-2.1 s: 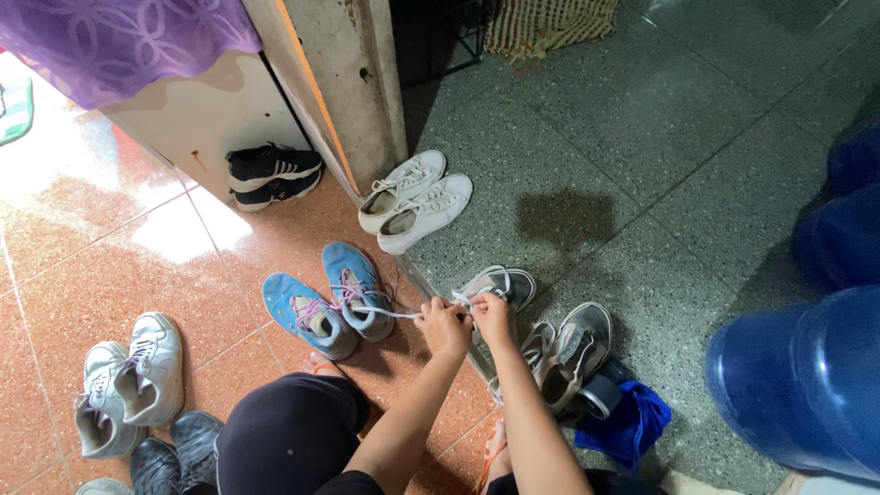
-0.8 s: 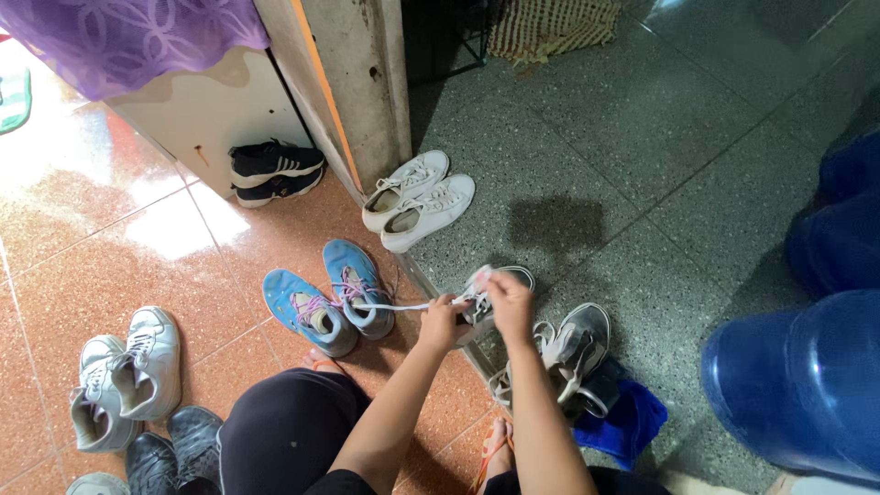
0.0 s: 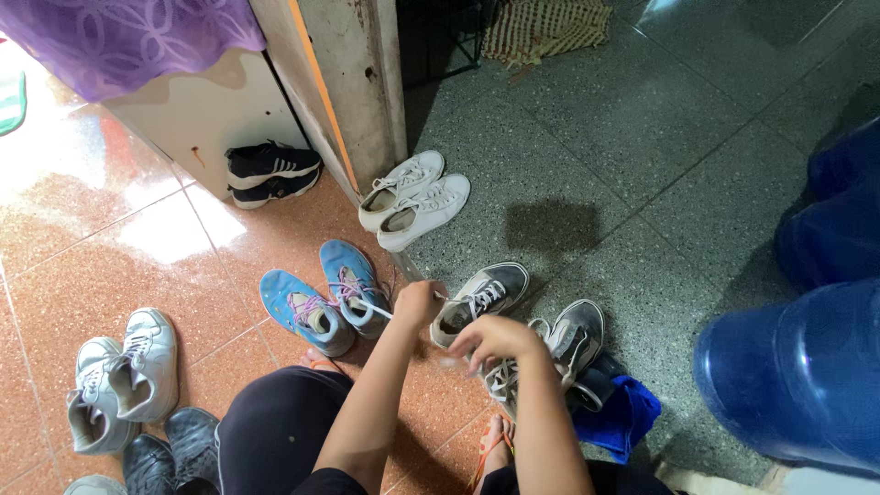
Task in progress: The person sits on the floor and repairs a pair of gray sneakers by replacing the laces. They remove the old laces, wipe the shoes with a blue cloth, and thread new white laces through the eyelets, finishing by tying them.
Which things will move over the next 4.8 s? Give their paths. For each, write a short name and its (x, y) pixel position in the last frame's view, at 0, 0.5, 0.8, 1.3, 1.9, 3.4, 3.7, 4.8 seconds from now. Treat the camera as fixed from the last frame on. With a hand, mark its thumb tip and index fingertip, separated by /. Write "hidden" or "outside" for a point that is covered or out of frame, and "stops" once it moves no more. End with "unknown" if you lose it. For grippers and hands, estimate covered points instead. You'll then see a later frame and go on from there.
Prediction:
gray sneaker: (481, 300) (481, 300) (481, 300) (481, 300) (481, 300) (492, 290) (496, 289) (496, 299)
white shoelace: (480, 300) (476, 303) (480, 302) (462, 317) (465, 299) (490, 295) stops
left hand: (440, 300)/(444, 295) (449, 320)/(456, 316) (444, 339)/(439, 329) (459, 314)/(468, 305) (431, 279)/(433, 280) (483, 322)/(485, 305) (481, 318)/(484, 305) (330, 232)/(321, 231)
right hand: (473, 366)/(455, 353) (474, 315)/(478, 311) (478, 309)/(482, 308) (471, 322)/(472, 312) (499, 315)/(495, 313) (496, 313)/(502, 311) (493, 313)/(498, 315) (511, 318)/(522, 307)

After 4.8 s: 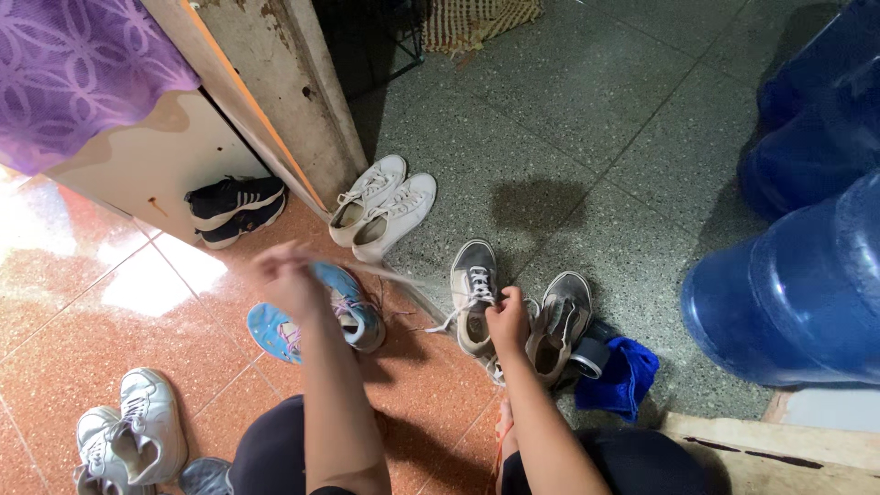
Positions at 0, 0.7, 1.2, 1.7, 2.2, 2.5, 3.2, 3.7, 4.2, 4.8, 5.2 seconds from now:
gray sneaker: (476, 292) (471, 290) (469, 285) (469, 289) (469, 287) (471, 281) (476, 264) (476, 254) (444, 262) (454, 293) (449, 303)
blue cloth: (620, 378) (620, 378) (620, 378) (620, 378) (620, 378) (620, 378) (620, 378) (620, 378) (620, 378) (632, 377) (608, 281)
white shoelace: (465, 292) (474, 288) (474, 290) (476, 292) (476, 292) (477, 286) (478, 273) (475, 263) (444, 283) (447, 305) (450, 314)
left hand: (295, 254)/(285, 255) (457, 312)/(461, 302) (461, 313)/(460, 310) (471, 327)/(458, 304) (468, 309)/(459, 308) (481, 329)/(459, 299) (453, 305)/(448, 296) (456, 289)/(477, 307) (420, 283)/(435, 279) (437, 319)/(439, 297) (435, 322)/(443, 301)
right hand: (493, 307)/(503, 294) (488, 294)/(490, 293) (495, 292)/(494, 290) (485, 324)/(488, 331) (483, 306)/(474, 307) (487, 297)/(486, 293) (491, 289)/(483, 286) (478, 285)/(476, 285) (448, 323)/(447, 320) (562, 306)/(558, 299) (603, 302)/(604, 291)

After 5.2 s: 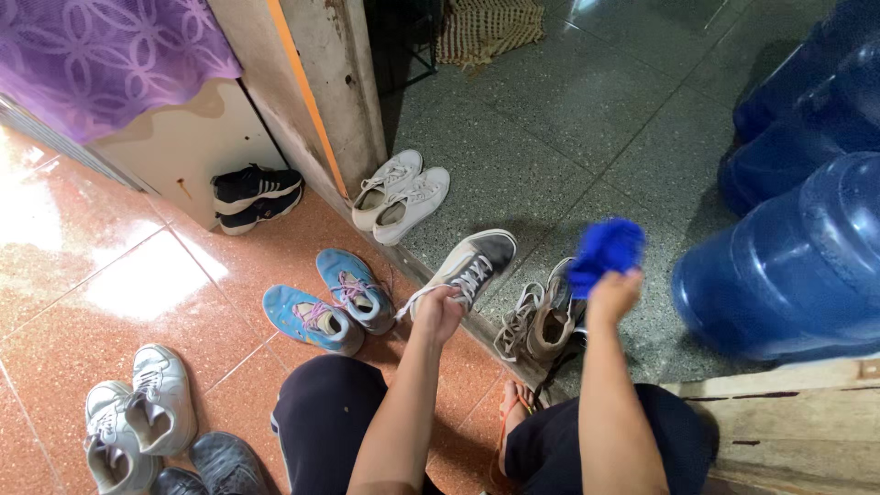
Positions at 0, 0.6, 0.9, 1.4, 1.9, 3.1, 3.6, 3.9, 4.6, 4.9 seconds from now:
gray sneaker: (467, 272) (464, 285) (460, 284) (443, 292) (447, 292) (416, 268) (465, 278) (481, 285) (502, 278) (502, 278)
blue cloth: (606, 254) (489, 277) (535, 265) (461, 292) (481, 300) (490, 309) (593, 248) (635, 323) stops
white shoelace: (469, 281) (468, 305) (478, 294) (414, 303) (434, 314) (423, 288) (464, 279) (480, 285) (491, 270) (497, 264)
left hand: (457, 287)/(462, 270) (459, 285)/(471, 277) (468, 297)/(469, 282) (480, 307)/(483, 291) (467, 303)/(471, 292) (423, 281)/(427, 265) (444, 274)/(453, 267) (456, 275)/(470, 275) (485, 268)/(476, 273) (495, 282)/(499, 270)
right hand: (604, 269)/(605, 260) (502, 292)/(505, 266) (555, 279)/(544, 269) (488, 309)/(469, 297) (494, 307)/(476, 297) (499, 304)/(499, 289) (610, 257)/(620, 240) (584, 270)/(580, 258) (498, 278)/(497, 276) (505, 260)/(501, 265)

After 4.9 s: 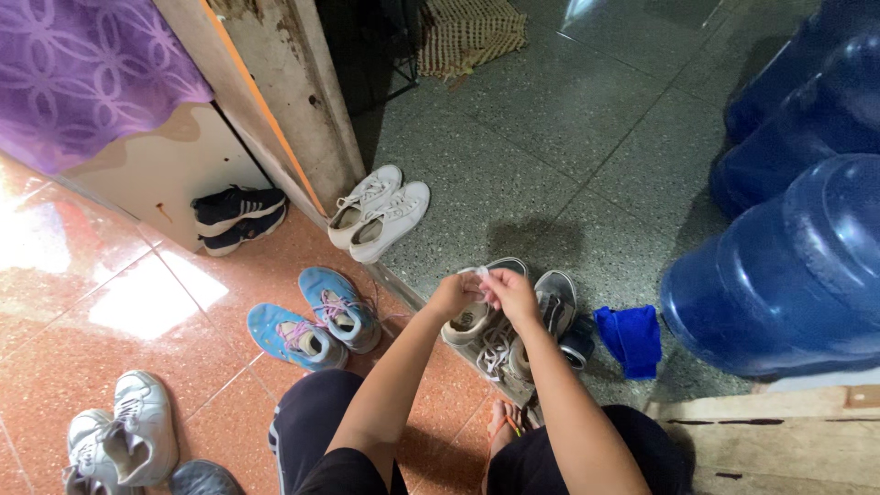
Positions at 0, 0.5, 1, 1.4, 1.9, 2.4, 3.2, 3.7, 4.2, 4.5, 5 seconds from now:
left hand: (481, 297)/(484, 285) (487, 286)/(489, 281) (483, 295)/(479, 269) (479, 297)/(482, 289) (411, 263)/(404, 269) (465, 317)/(461, 300) (487, 297)/(492, 291) (480, 285)/(477, 280) (486, 297)/(479, 280) (481, 288)/(481, 275) (474, 294)/(472, 289)
right hand: (488, 276)/(484, 281) (491, 283)/(485, 265) (495, 283)/(494, 280) (496, 284)/(492, 290) (562, 288)/(569, 291) (495, 304)/(495, 294) (502, 287)/(507, 296) (528, 255)/(531, 243) (489, 292)/(491, 290) (485, 293)/(483, 294) (496, 292)/(492, 290)

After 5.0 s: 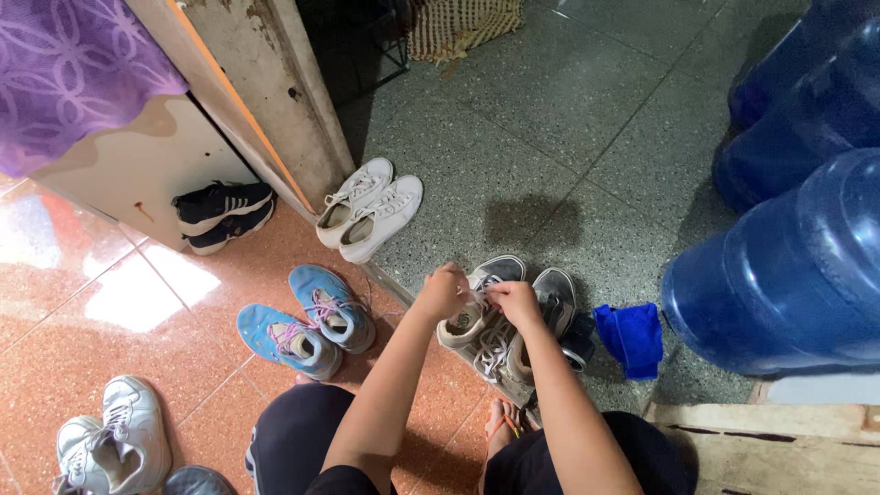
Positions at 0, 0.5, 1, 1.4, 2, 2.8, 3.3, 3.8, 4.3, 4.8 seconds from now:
gray sneaker: (478, 298) (478, 298) (478, 298) (478, 298) (477, 286) (417, 233) stops
gray sneaker: (549, 312) (549, 312) (549, 312) (549, 312) (549, 312) (549, 312) (549, 312) (540, 323) (511, 289) (444, 289)
white shoelace: (480, 289) (480, 288) (483, 295) (482, 294) (469, 281) (412, 231) stops
left hand: (467, 300)/(465, 294) (456, 294)/(459, 292) (442, 314)/(440, 307) (445, 307)/(443, 302) (468, 290)/(465, 282) (421, 260)/(414, 228) (380, 261)/(357, 250) (533, 343)/(513, 320) (471, 298)/(473, 278) (427, 302)/(424, 287)
right hand: (491, 295)/(487, 294) (504, 282)/(502, 284) (520, 276)/(516, 279) (526, 276)/(522, 277) (516, 280)/(517, 272) (530, 279)/(531, 270) (526, 293)/(527, 287) (543, 289)/(546, 284) (548, 289)/(550, 284) (509, 324)/(523, 324)

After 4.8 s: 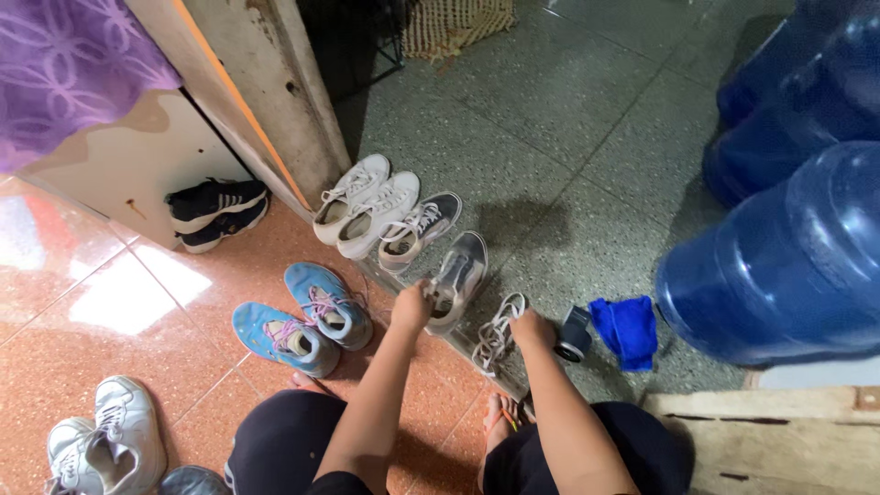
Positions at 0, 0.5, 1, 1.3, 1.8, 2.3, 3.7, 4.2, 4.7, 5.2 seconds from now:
gray sneaker: (457, 281) (456, 284) (453, 279) (459, 290) (405, 327) (359, 332) (404, 345) (382, 349) (410, 337) (358, 328)
blue cloth: (624, 331) (624, 331) (621, 332) (622, 330) (453, 284) (438, 367) (480, 338) (454, 337) (452, 338) (430, 360)
off-white shoelace: (498, 333) (487, 329) (479, 357) stops
left hand: (430, 298)/(427, 283) (445, 284)/(440, 289) (440, 271)/(443, 280) (451, 299)/(450, 301) (436, 316)/(438, 316) (330, 317)/(379, 295) (437, 355)/(441, 338) (428, 337)/(428, 321) (386, 317)/(413, 309) (349, 322)/(359, 304)
right hand: (510, 320)/(524, 320) (514, 280)/(519, 279) (596, 311)/(647, 319) (602, 327)/(641, 335) (473, 290)/(482, 275) (460, 345)/(444, 338) (497, 339)/(476, 320) (471, 345)/(449, 321) (460, 358)/(446, 332) (439, 371)/(436, 360)

